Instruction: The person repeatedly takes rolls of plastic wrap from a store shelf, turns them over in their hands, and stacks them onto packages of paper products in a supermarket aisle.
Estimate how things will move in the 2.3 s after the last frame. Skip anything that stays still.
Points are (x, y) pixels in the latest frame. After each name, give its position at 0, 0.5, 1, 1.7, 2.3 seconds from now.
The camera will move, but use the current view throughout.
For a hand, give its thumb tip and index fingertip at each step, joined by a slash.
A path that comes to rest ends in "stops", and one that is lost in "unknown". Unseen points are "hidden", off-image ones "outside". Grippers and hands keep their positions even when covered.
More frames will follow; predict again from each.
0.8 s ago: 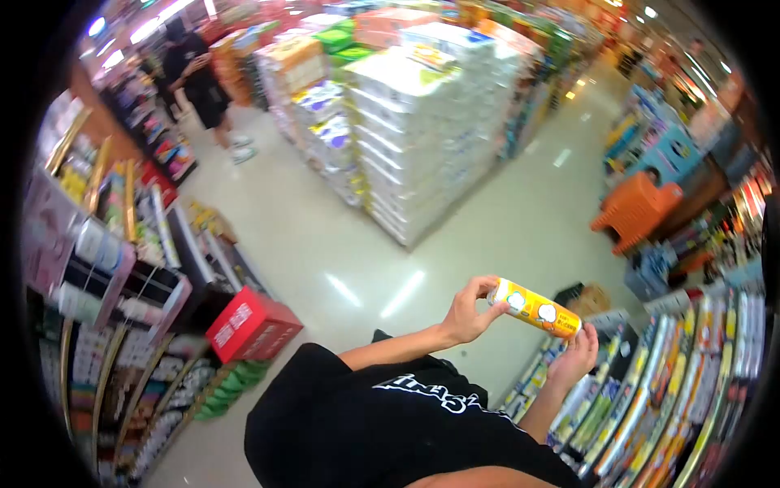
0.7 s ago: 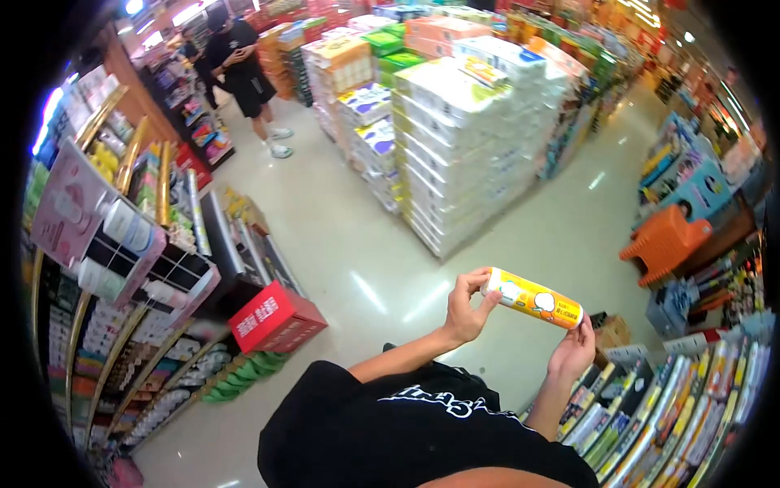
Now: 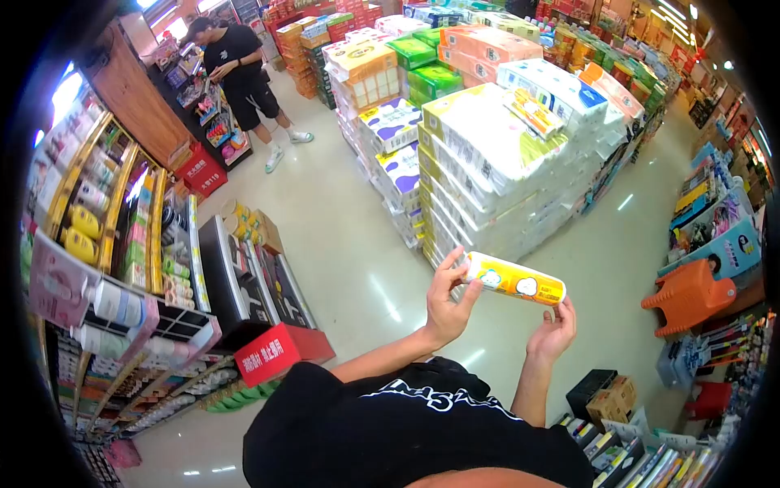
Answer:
yellow-orange roll of plastic wrap: (514, 279) (505, 195) (522, 150) (518, 110) (522, 113)
left hand: (475, 283)/(465, 267) (466, 193)/(461, 179) (489, 137)/(489, 125) (500, 111)/(492, 96) (494, 131)/(493, 111)
right hand: (563, 306)/(563, 294) (540, 232)/(545, 226) (542, 194)/(549, 192) (519, 141)/(538, 141) (516, 201)/(532, 208)

